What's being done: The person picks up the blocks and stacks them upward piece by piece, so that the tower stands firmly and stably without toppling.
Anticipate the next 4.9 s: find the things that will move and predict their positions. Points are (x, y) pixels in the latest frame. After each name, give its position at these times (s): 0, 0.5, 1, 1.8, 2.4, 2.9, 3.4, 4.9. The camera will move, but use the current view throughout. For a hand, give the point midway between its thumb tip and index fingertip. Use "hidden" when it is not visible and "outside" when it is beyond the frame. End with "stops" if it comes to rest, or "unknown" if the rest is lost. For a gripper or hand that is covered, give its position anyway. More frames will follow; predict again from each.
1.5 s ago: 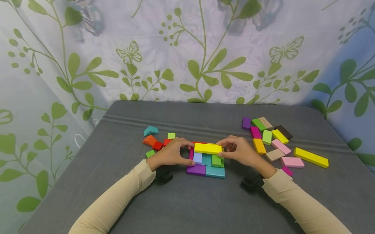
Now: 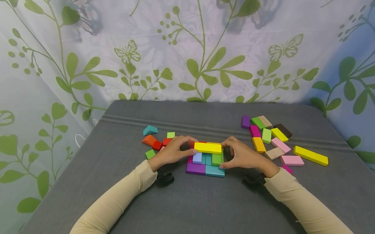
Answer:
long yellow block: (311, 155) (311, 155) (311, 155) (304, 147) (298, 141) (267, 140) (243, 148) (207, 158)
left hand: (200, 148) (197, 152) (197, 154) (197, 155) (197, 155) (197, 156) (197, 156) (199, 154)
right hand: (223, 157) (252, 147) (300, 139) unknown

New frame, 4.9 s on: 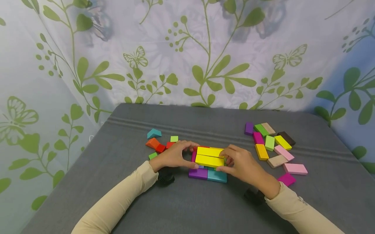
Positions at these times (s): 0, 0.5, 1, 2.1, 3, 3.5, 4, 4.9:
orange-yellow block: (261, 152) (261, 152) (261, 152) (238, 150) (207, 154) stops
magenta block: (258, 138) (258, 138) (258, 138) (258, 138) (258, 138) (258, 138) (258, 139) (250, 143)
right hand: (221, 165) (224, 160) (251, 150) (242, 152) (209, 156) (239, 137) (261, 139) (254, 143)

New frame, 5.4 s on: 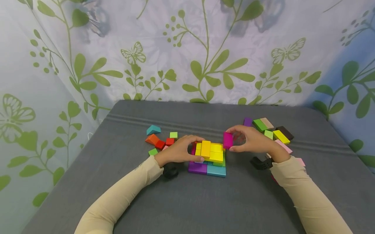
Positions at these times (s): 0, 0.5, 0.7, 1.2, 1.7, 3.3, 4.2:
magenta block: (228, 140) (216, 150) (215, 150) (215, 150) (216, 154) stops
purple block: (248, 122) (248, 122) (248, 122) (248, 122) (246, 125) (214, 138) (211, 142)
right hand: (232, 142) (220, 152) (219, 152) (219, 151) (243, 127) (221, 140) (218, 145)

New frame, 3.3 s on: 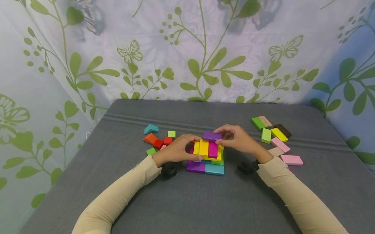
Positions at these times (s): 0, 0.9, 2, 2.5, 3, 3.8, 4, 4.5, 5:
lime green block: (266, 135) (266, 135) (266, 135) (258, 139) (238, 132) (210, 149) stops
right hand: (219, 139) (216, 144) (270, 128) (265, 138) (246, 135) (219, 152) (218, 154) (218, 149) (219, 147)

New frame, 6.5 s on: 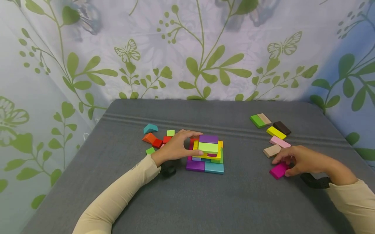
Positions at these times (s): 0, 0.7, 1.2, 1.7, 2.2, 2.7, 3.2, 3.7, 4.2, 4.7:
magenta block: (279, 170) (243, 146) (214, 138) (208, 137) stops
right hand: (283, 171) (245, 148) (216, 140) (210, 139) (211, 139) (230, 137) (258, 141) (287, 146) (301, 157) (299, 161)

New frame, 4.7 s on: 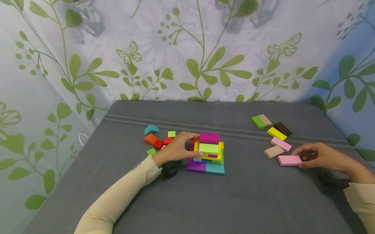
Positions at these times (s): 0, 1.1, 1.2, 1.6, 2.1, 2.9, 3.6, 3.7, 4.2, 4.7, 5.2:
light pink block: (289, 160) (243, 154) (239, 152) (224, 149) (212, 149) (209, 145) stops
tan wooden block: (274, 151) (274, 151) (274, 151) (274, 151) (274, 151) (274, 151) (274, 151) (274, 151) (271, 153) (268, 150) (251, 142)
right hand: (300, 161) (252, 156) (248, 155) (233, 152) (223, 152) (220, 149) (254, 148) (261, 149) (281, 150) (280, 150) (263, 144)

